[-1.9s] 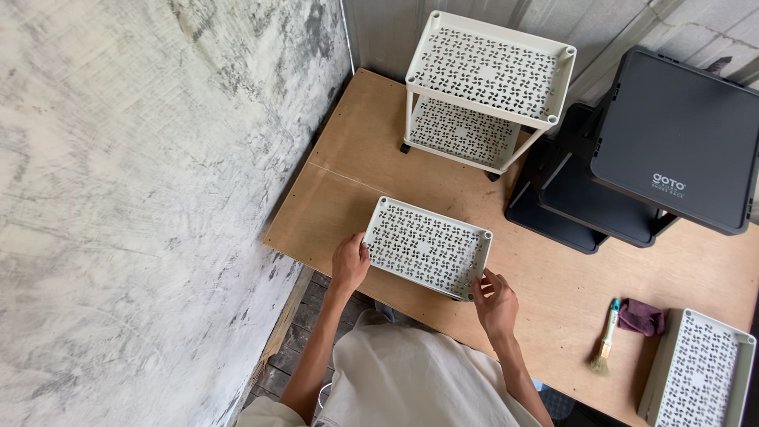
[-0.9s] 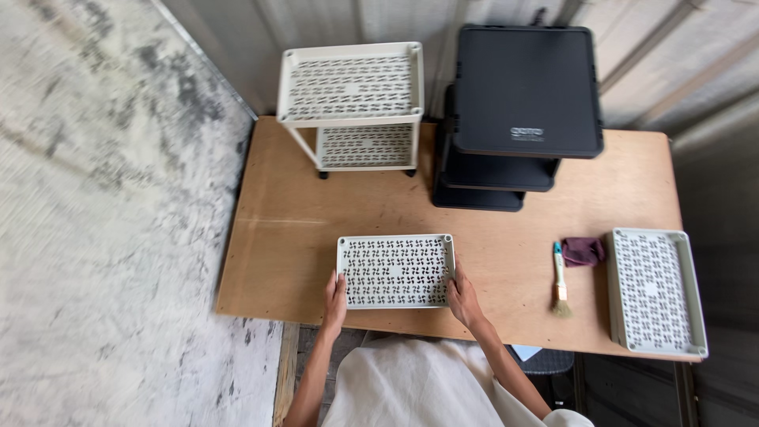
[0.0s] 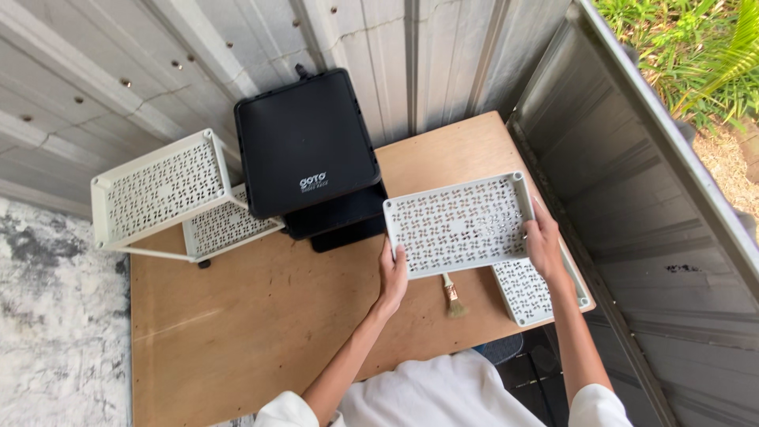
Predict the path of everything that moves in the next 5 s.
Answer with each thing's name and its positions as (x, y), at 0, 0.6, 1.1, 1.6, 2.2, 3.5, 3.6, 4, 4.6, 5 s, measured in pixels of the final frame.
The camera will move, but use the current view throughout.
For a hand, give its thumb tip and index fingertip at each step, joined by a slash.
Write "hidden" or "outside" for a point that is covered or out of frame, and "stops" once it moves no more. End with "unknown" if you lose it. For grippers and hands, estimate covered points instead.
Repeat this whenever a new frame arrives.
white perforated tray with wheels: (460, 225) (479, 151) (474, 148) (491, 143) stops
black tiered shoe rack: (332, 196) (332, 196) (332, 196) (332, 196) (332, 196) (332, 196) (332, 196) (357, 272) (358, 304) (345, 309)
black shelf panel with GOTO logo: (306, 142) (306, 142) (306, 142) (306, 142) (306, 142) (306, 142) (306, 142) (341, 240) (339, 288) (309, 311)
left hand: (400, 244)/(397, 226) (441, 169)/(433, 148) (439, 166)/(429, 145) (430, 213)/(412, 204) (360, 219)/(368, 218) (273, 339)/(278, 326) (247, 319)/(249, 293) (261, 309)/(251, 271) (239, 380)/(245, 336) (286, 394)/(244, 367)
right hand: (528, 224)/(525, 194) (540, 135)/(532, 118) (532, 128)/(528, 112) (557, 100)/(566, 78) (582, 236)/(589, 223) (435, 231)/(427, 214) (402, 221)/(395, 195) (406, 233)/(394, 231) (406, 268)/(392, 250) outside/(244, 415)

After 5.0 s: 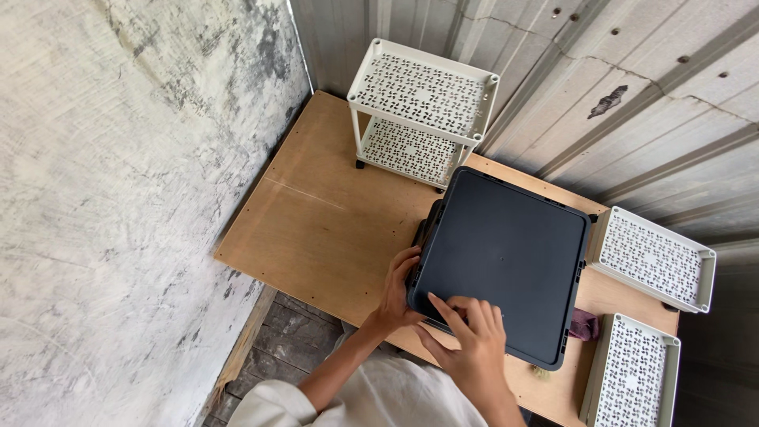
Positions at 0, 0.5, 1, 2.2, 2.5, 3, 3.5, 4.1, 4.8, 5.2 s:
black tiered shoe rack: (474, 279) (464, 268) (459, 270) (475, 269) (500, 267) (506, 266) (513, 266) (517, 269) (514, 273) (503, 264)
black shelf panel with GOTO logo: (502, 263) (489, 256) (484, 255) (531, 255) (526, 246) (528, 248) (535, 247) (542, 250) (544, 259) (528, 248)
left hand: (436, 305)/(414, 255) (430, 269)/(420, 247) (426, 270)/(424, 259) (539, 356)/(539, 338) (525, 345)/(526, 337) (522, 317)/(517, 305) (528, 321)/(521, 309) (582, 309)/(574, 300) (487, 331)/(475, 334) (469, 311)/(464, 302)
right hand: (424, 325)/(436, 297) (412, 304)/(413, 293) (415, 311)/(417, 300) (565, 364)/(602, 323) (574, 355)/(596, 344) (579, 355)/(594, 346) (578, 355)/(600, 347) (615, 273)/(578, 248) (550, 341)/(553, 317) (507, 329)/(513, 306)

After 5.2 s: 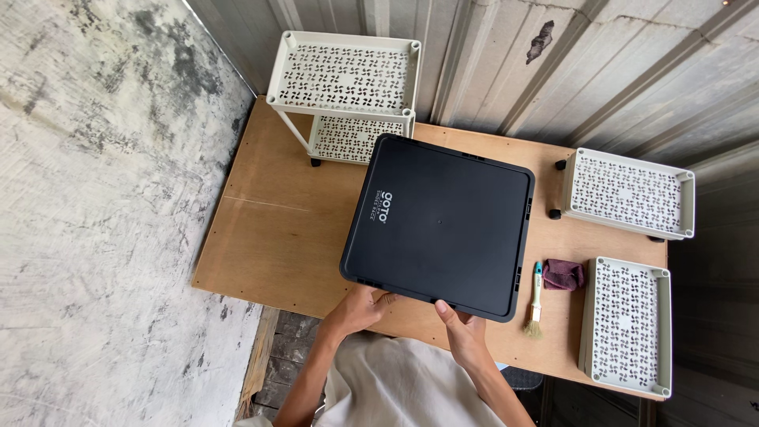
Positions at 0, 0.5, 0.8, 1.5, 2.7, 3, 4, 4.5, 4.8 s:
black tiered shoe rack: (427, 243) (422, 242) (422, 242) (422, 254) (421, 240) (448, 244) (452, 241) stops
black shelf panel with GOTO logo: (440, 224) (434, 219) (434, 219) (433, 226) (427, 218) (466, 217) stops
left hand: (402, 296)/(401, 287) (399, 307)/(377, 298) (441, 314)/(411, 299) (450, 307)/(422, 281) (433, 302)/(401, 281) (410, 287)/(393, 256) (392, 283)/(382, 262) (432, 295)/(433, 295) (433, 297)/(430, 287)
right hand: (441, 306)/(451, 280) (459, 309)/(464, 305) (465, 311)/(467, 299) (458, 312)/(451, 299) (507, 202)/(486, 201) (542, 257)/(521, 245) (549, 317)/(549, 321) (440, 298)/(433, 274) (443, 302)/(442, 277)

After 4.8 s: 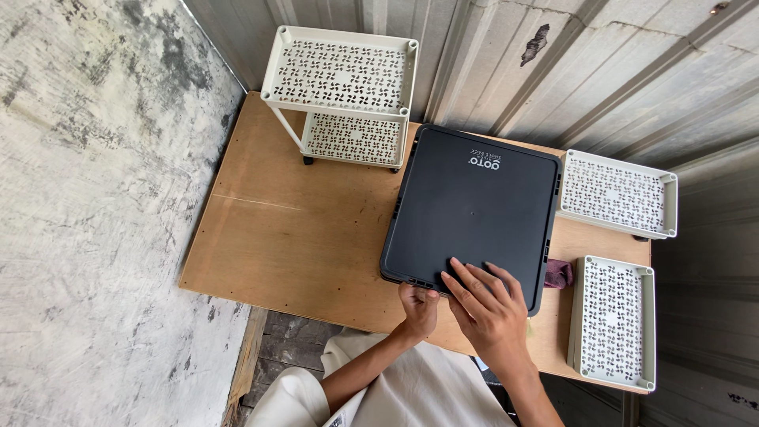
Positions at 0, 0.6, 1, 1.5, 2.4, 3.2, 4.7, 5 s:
black shelf panel with GOTO logo: (472, 216) (473, 214) (479, 214) (477, 215) (467, 215) (465, 214) (472, 210) (522, 213)
left hand: (434, 292)/(430, 282) (488, 328)/(471, 290) (492, 303)/(486, 290) (486, 319)/(469, 296) (393, 244)/(388, 207) (395, 235)/(396, 200) (396, 233)/(397, 190) (417, 246)/(413, 193)
right hand: (447, 297)/(446, 272) (508, 310)/(502, 281) (509, 307)/(502, 285) (531, 313)/(535, 278) (535, 253)/(541, 229) (549, 247)/(532, 238) (552, 220)/(550, 198) (613, 237)/(613, 211)

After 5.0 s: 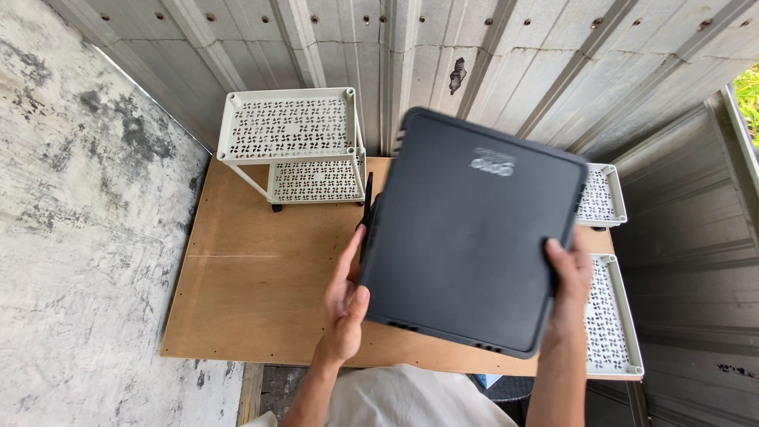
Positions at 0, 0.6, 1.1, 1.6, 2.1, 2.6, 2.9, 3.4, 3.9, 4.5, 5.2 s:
black shelf panel with GOTO logo: (472, 231) (428, 236) (201, 341) (235, 317) (239, 300) stops
black X-shaped brace: hidden hidden (408, 329) (408, 329) (408, 329) (408, 329) (408, 329) (426, 326) (431, 327) (427, 325) (431, 320)
left hand: (363, 286)/(357, 234) (375, 369)/(370, 313) (104, 365)/(131, 335) (192, 321)/(191, 312) (209, 297)/(188, 287) (217, 300)/(187, 287) (318, 313)/(308, 287) (403, 324)/(408, 317) (409, 325)/(418, 311) (404, 328)/(404, 315) (402, 322)/(399, 316)
right hand: (548, 243)/(548, 217) (421, 342)/(436, 314) (268, 369)/(263, 345) (254, 323)/(262, 315) (255, 313)/(278, 311) (257, 310)/(279, 309) (344, 346)/(351, 349) (423, 330)/(435, 309) (425, 333)/(426, 322) (433, 345)/(430, 314) (416, 327)/(417, 319)

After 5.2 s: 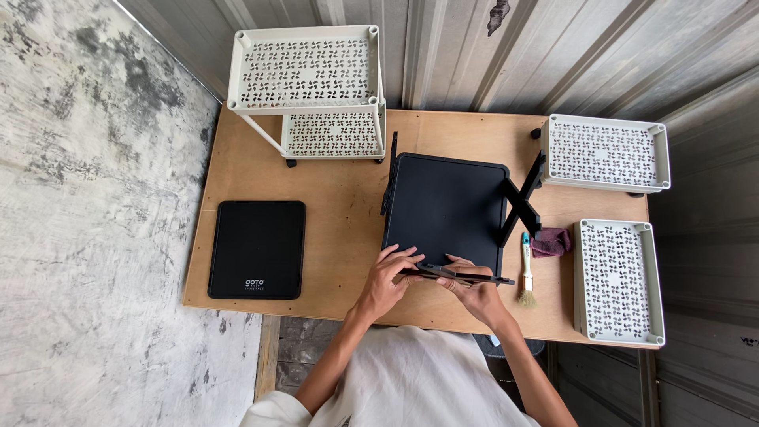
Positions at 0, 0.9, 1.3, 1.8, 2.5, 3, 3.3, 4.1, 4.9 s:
black X-shaped brace: (451, 274) (446, 260) (450, 207) (443, 209) stops
black X-shaped brace: (522, 203) (522, 203) (522, 203) (522, 203) (522, 203) (523, 208) (500, 262) (459, 277) (446, 269)
left hand: (420, 276)/(417, 270) (419, 272)/(416, 264) (425, 240)/(414, 225) (423, 240)/(410, 224) (432, 275)/(436, 283) (414, 267)/(424, 276) (386, 228)/(383, 243) (432, 286)/(430, 265) (431, 274)/(428, 270)
right hand: (436, 281)/(437, 273) (470, 281)/(475, 276) (467, 242)/(471, 236) (462, 239)/(468, 232) (498, 223)/(529, 175) (506, 222)/(513, 199) (480, 281)/(497, 261) (456, 284)/(457, 271) (461, 283)/(461, 278)

